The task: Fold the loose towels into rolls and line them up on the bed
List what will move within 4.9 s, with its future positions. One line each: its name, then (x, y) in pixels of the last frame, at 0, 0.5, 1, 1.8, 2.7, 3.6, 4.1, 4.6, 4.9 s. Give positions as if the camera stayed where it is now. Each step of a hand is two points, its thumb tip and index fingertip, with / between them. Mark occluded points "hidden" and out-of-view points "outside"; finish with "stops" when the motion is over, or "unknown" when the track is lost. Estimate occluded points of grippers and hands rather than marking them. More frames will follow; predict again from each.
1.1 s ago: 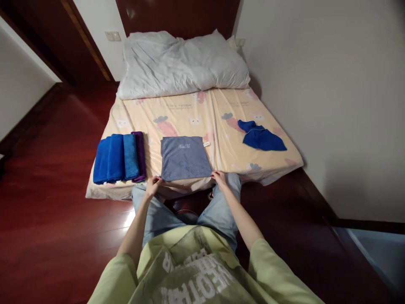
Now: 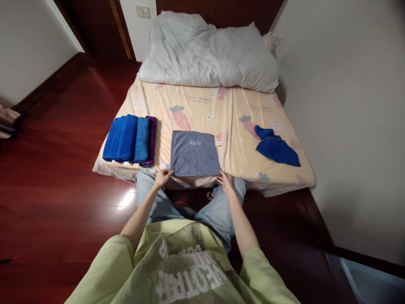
grey-blue square towel: (194, 154) (193, 154) (193, 157) (194, 154) (194, 152) (196, 148) stops
left hand: (173, 171)/(171, 174) (167, 158)/(167, 159) (176, 134)/(176, 131) (176, 128)/(176, 127) (175, 124)/(175, 124) (193, 139)/(192, 132) (185, 161)/(189, 154) (170, 168)/(176, 164) (170, 167)/(175, 163)
right hand: (219, 171)/(221, 173) (220, 171)/(219, 172) (207, 136)/(204, 131) (210, 132)/(210, 131) (212, 128)/(212, 129) (207, 137)/(210, 129) (208, 159)/(206, 151) (216, 169)/(212, 165) (217, 168)/(217, 162)

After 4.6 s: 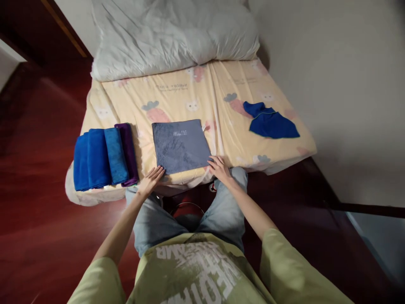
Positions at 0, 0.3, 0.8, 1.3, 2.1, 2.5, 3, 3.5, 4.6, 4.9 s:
left hand: (160, 179)/(166, 171) (159, 178)/(165, 171) (157, 181)/(164, 174) (162, 179)/(170, 170) (159, 180)/(167, 174) (158, 179)/(165, 173) (158, 165)/(159, 165) (157, 162)/(157, 164) stops
right hand: (211, 165)/(206, 162) (212, 164)/(210, 157) (217, 166)/(211, 164) (209, 168)/(200, 164) (214, 169)/(203, 168) (213, 168)/(205, 165) (211, 157)/(210, 157) (209, 151)/(209, 155) stops

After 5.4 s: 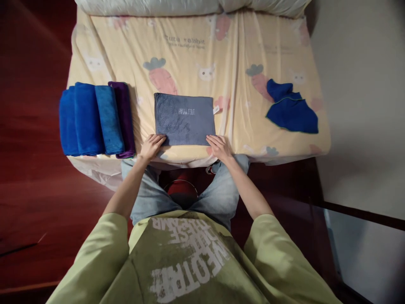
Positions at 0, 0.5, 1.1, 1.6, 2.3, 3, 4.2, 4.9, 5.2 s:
grey-blue square towel: (185, 120) (185, 119) (184, 132) (185, 127) (184, 127) (184, 127) (185, 135) stops
left hand: (163, 145)/(168, 140) (162, 144)/(167, 135) (154, 158)/(163, 150) (156, 143)/(154, 140) (155, 136)/(154, 136) (156, 138)/(157, 134) (155, 151)/(160, 145) (155, 141)/(154, 139) (156, 141)/(155, 139)
right hand: (211, 146)/(203, 139) (213, 142)/(205, 135) (217, 157)/(206, 150) (215, 141)/(214, 139) (214, 134)/(214, 135) (214, 136)/(214, 134) (217, 150)/(210, 144) (214, 138)/(214, 143) (212, 138)/(215, 144)

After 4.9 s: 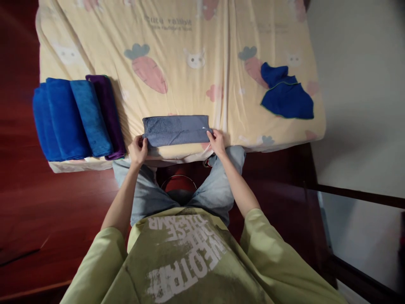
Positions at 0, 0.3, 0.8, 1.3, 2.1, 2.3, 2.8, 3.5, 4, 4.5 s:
grey-blue square towel: (177, 131) (177, 131) (177, 132) (176, 131) (177, 129) (177, 130) (177, 129) (177, 127) (180, 141) (114, 136)
left hand: (146, 138)/(145, 137) (147, 139)/(145, 137) (146, 141)/(144, 140) (152, 146)/(157, 139) (147, 133)/(145, 131) (146, 131)/(144, 129) (146, 130)/(144, 125) (155, 136)/(155, 124) (154, 158)/(160, 151) (125, 179)/(131, 171)
right hand: (207, 131)/(208, 136) (206, 131)/(209, 138) (206, 134)/(210, 140) (205, 142)/(197, 137) (206, 127)/(207, 127) (205, 124)/(207, 127) (204, 123)/(207, 121) (204, 136)/(201, 123) (215, 133)/(203, 127) (137, 89)/(141, 93)

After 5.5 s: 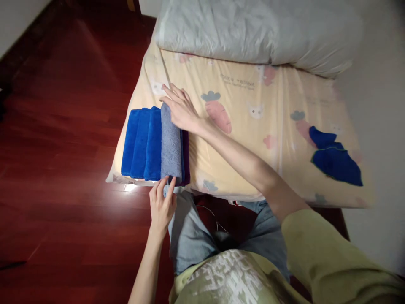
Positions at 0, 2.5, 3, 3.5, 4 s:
blue towel with green trim: (335, 159) hidden hidden (326, 252) (361, 221)

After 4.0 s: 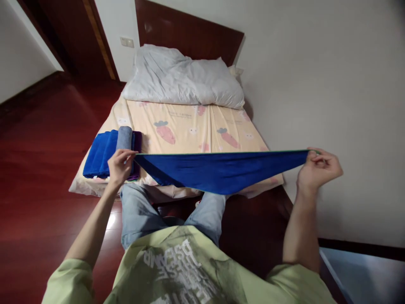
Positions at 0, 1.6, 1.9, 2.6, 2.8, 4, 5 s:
blue towel with green trim: (221, 170) (188, 167) (188, 159) (188, 159) (188, 159) (189, 156) (189, 155)
left hand: (135, 153)/(136, 153) (156, 128)/(157, 129) (155, 127)/(154, 127) (176, 145)/(172, 139) (171, 141)/(165, 135) (169, 159)/(166, 151) (158, 176)/(153, 167)

